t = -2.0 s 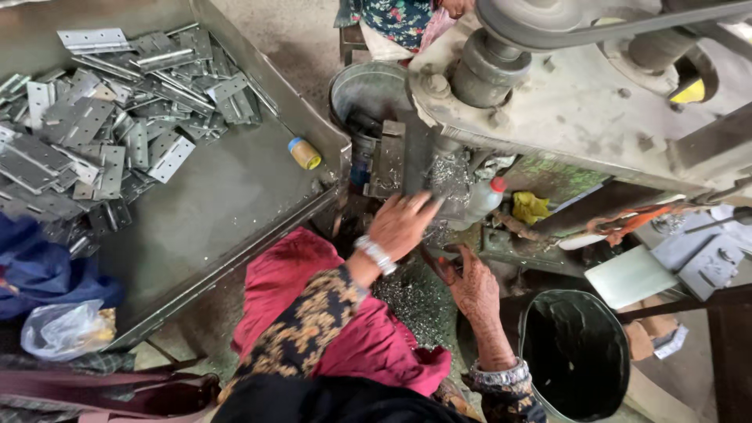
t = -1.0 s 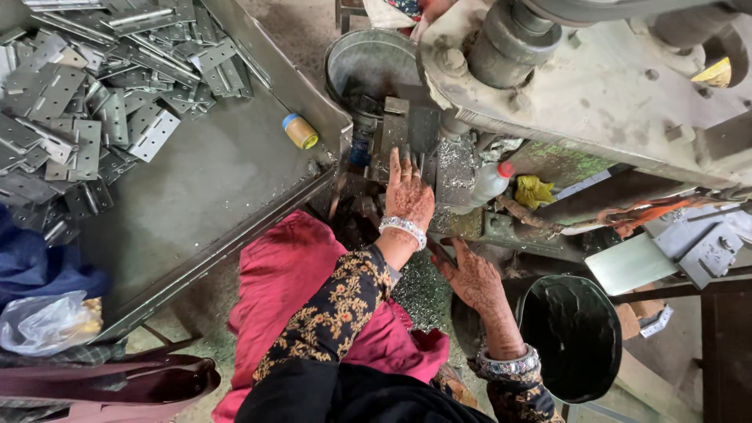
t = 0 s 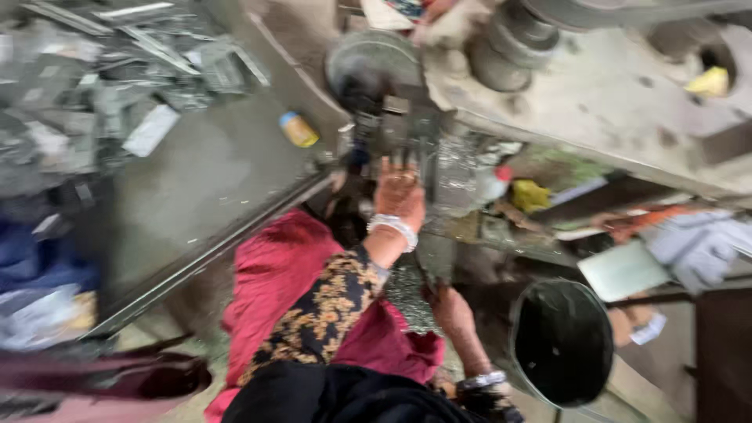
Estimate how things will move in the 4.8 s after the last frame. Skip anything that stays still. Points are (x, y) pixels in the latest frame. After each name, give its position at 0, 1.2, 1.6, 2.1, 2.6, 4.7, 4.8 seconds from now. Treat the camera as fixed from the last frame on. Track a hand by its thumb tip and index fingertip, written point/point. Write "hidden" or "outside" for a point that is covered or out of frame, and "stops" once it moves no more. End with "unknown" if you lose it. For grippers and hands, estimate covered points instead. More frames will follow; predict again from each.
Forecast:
metal drill press lever: (425, 277) (436, 243) (439, 269) (439, 269) (439, 269) hidden (430, 217)
steel hinge: (409, 162) (410, 141) hidden hidden hidden hidden hidden
steel hinge: hidden hidden hidden hidden hidden (75, 142) (101, 156)
left hand: (417, 184)/(413, 166) (420, 159)/(414, 129) (389, 289)/(387, 270) (381, 313)/(379, 305) (384, 323)/(381, 318) (146, 155)/(132, 140) (172, 165)/(163, 154)
right hand: (427, 285)/(437, 277) (460, 259)/(473, 235) (406, 387)/(394, 358) outside outside unknown

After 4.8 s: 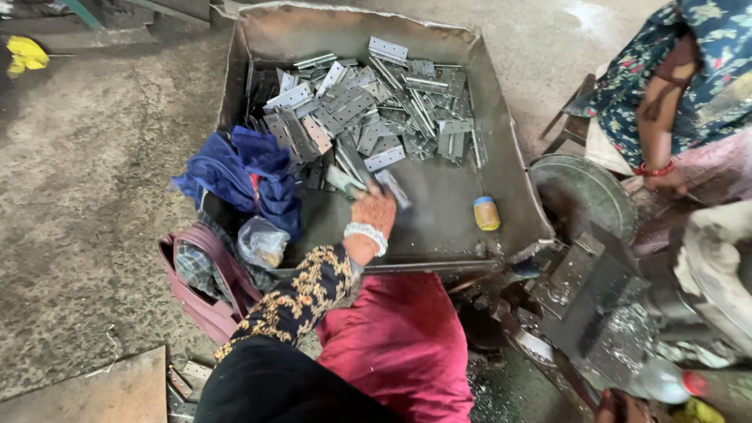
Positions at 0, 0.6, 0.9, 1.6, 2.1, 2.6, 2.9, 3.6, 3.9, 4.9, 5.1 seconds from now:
metal drill press lever: (576, 385) (585, 397) (588, 400) outside outside outside outside outside outside outside outside
steel hinge: hidden hidden (396, 233) (506, 336) (539, 393) (590, 329) (584, 343) (595, 317) (601, 312) (610, 319) (605, 314)
steel hinge: (394, 189) (422, 205) stops
steel hinge: (350, 176) (396, 205) stops
left hand: (383, 203)/(381, 192) (393, 223)/(382, 202) (387, 244)/(389, 235) (493, 340)/(493, 324) (536, 381)/(534, 362) (588, 326)/(597, 316) (578, 373)/(572, 346) (585, 345)/(585, 323) (590, 340)/(591, 318) (572, 370)/(583, 354) (611, 351)/(606, 314)
right hand: (612, 389)/(614, 392) (615, 403)/(619, 401) (616, 409)/(622, 412) (514, 408)/(552, 396) (585, 421)/(561, 384) (618, 418)/(640, 415) outside outside outside outside outside

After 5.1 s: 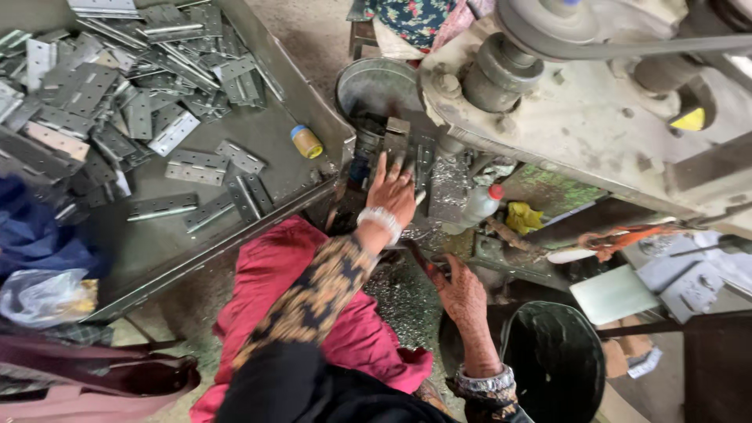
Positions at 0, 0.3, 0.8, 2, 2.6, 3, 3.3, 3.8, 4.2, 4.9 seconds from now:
metal drill press lever: (428, 266) (429, 259) (431, 254) (430, 263) (409, 285) (409, 286) (412, 273) (412, 282) (410, 281) (384, 243)
steel hinge: (411, 168) (414, 168) (417, 162) (415, 180) (410, 177) (404, 177) (413, 161) (413, 156) (417, 151) (417, 150)
steel hinge: (250, 197) (250, 197) (250, 197) (250, 197) (250, 197) (250, 197) (250, 197) (250, 197) (250, 197) (271, 173)
left hand: (424, 193)/(413, 168) (422, 206)/(413, 180) (419, 177)/(419, 158) (423, 209)/(413, 200) (414, 197)/(413, 182) (409, 205)/(409, 186) (409, 193)/(409, 175) (409, 197)/(411, 177) (413, 181)/(414, 162) (262, 177)/(247, 164)
right hand: (430, 271)/(446, 255) (431, 266)/(450, 251) (433, 268)/(447, 254) (425, 287)/(441, 275) (428, 296)/(439, 295) (421, 303)/(430, 310) (425, 293)/(436, 298) (419, 300)/(427, 299) (422, 301)/(425, 291) (437, 255)/(445, 250)

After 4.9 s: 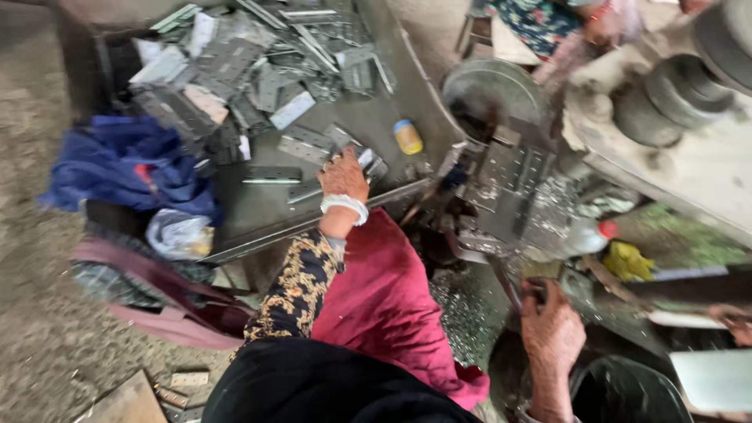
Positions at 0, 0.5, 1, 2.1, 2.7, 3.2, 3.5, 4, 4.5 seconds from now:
metal drill press lever: (509, 286) (512, 294) (507, 289) (499, 299) (501, 303) (501, 294) (505, 301) (492, 305) (489, 312)
steel hinge: (369, 166) (372, 176) (420, 181) (512, 208) (511, 208) (517, 203) (522, 208) (514, 199) (511, 205)
left hand: (361, 168)/(350, 153) (366, 162)/(364, 168) (415, 188)/(417, 171) (504, 233)/(511, 204) (508, 230)/(501, 212) (511, 222)/(503, 223) (522, 230)/(514, 224) (517, 226)/(509, 209) (505, 230)/(504, 208)
right hand: (526, 288)/(536, 284) (525, 295)/(538, 287) (517, 295)/(538, 286) (493, 309)/(512, 307) (492, 311)/(515, 304) (491, 305)/(513, 303) (493, 308)/(517, 304) (492, 312)/(508, 314) (489, 319)/(502, 318)

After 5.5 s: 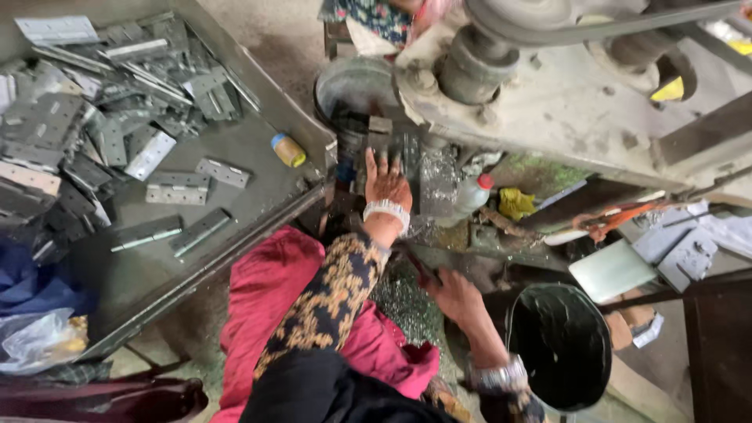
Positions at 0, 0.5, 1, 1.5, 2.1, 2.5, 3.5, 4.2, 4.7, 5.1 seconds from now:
metal drill press lever: (422, 267) (423, 269) (420, 268) (419, 268) (422, 275) (417, 270) (422, 278) (422, 285) (420, 287) (424, 257)
steel hinge: (399, 155) (399, 170) (397, 160) (397, 167) (406, 178) (391, 204) (398, 173) (397, 161) (399, 153) (404, 149)
steel hinge: (223, 173) (223, 173) (223, 173) (223, 173) (223, 173) (223, 173) (223, 173) (223, 173) (223, 173) (208, 169)
left hand: (398, 186)/(397, 172) (408, 216)/(397, 190) (413, 187)/(400, 163) (405, 186)/(398, 181) (419, 197)/(416, 189) (400, 219)/(391, 204) (399, 196)/(397, 176) (403, 184)/(402, 160) (412, 165)/(417, 142) (239, 173)/(239, 157)
right hand: (431, 294)/(435, 288) (423, 275)/(441, 259) (419, 273)/(438, 252) (418, 277)/(433, 257) (418, 277)/(431, 260) (413, 282)/(434, 257) (421, 296)/(435, 286) (420, 301)/(426, 287) (415, 304)/(430, 298) (437, 243)/(455, 230)

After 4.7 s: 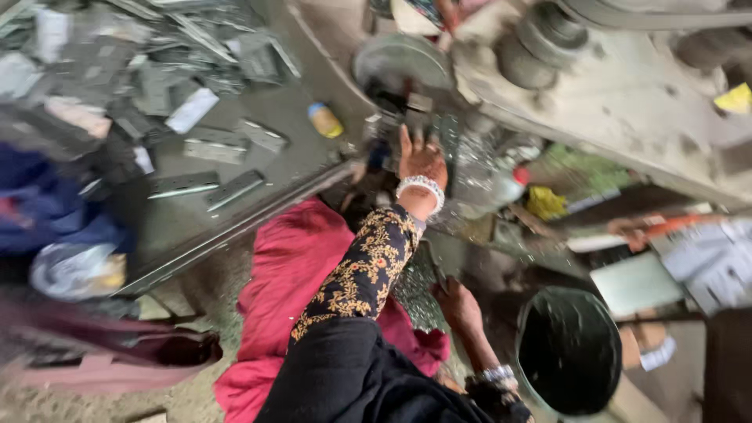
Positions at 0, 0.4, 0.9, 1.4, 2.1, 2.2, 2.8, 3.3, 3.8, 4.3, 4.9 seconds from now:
metal drill press lever: (437, 270) (449, 240) (446, 230) (446, 247) (444, 257) (438, 259) (437, 271) (440, 260) (447, 252) (458, 253) (443, 271)
steel hinge: (262, 135) (250, 129) (281, 126) (349, 167) (431, 164) (430, 161) (429, 159) (434, 145) (432, 150) (441, 162) (434, 167)
left hand: (450, 147)/(458, 125) (280, 136)/(282, 121) (290, 125)/(288, 124) (349, 163)/(341, 150) (438, 192)/(427, 185) (440, 188)/(429, 182) (436, 179)/(437, 161) (437, 171)/(437, 153) (439, 180)/(431, 162) (458, 180)/(452, 170) (445, 190)/(433, 182)
right hand: (430, 286)/(445, 283) (464, 227)/(483, 217) (454, 221)/(471, 212) (447, 246)/(469, 233) (436, 269)/(456, 258) (433, 277)/(453, 266) (434, 279)/(447, 274) (435, 276)/(451, 272) (451, 254)/(467, 243) (464, 236)/(484, 226) (445, 273)/(458, 272)

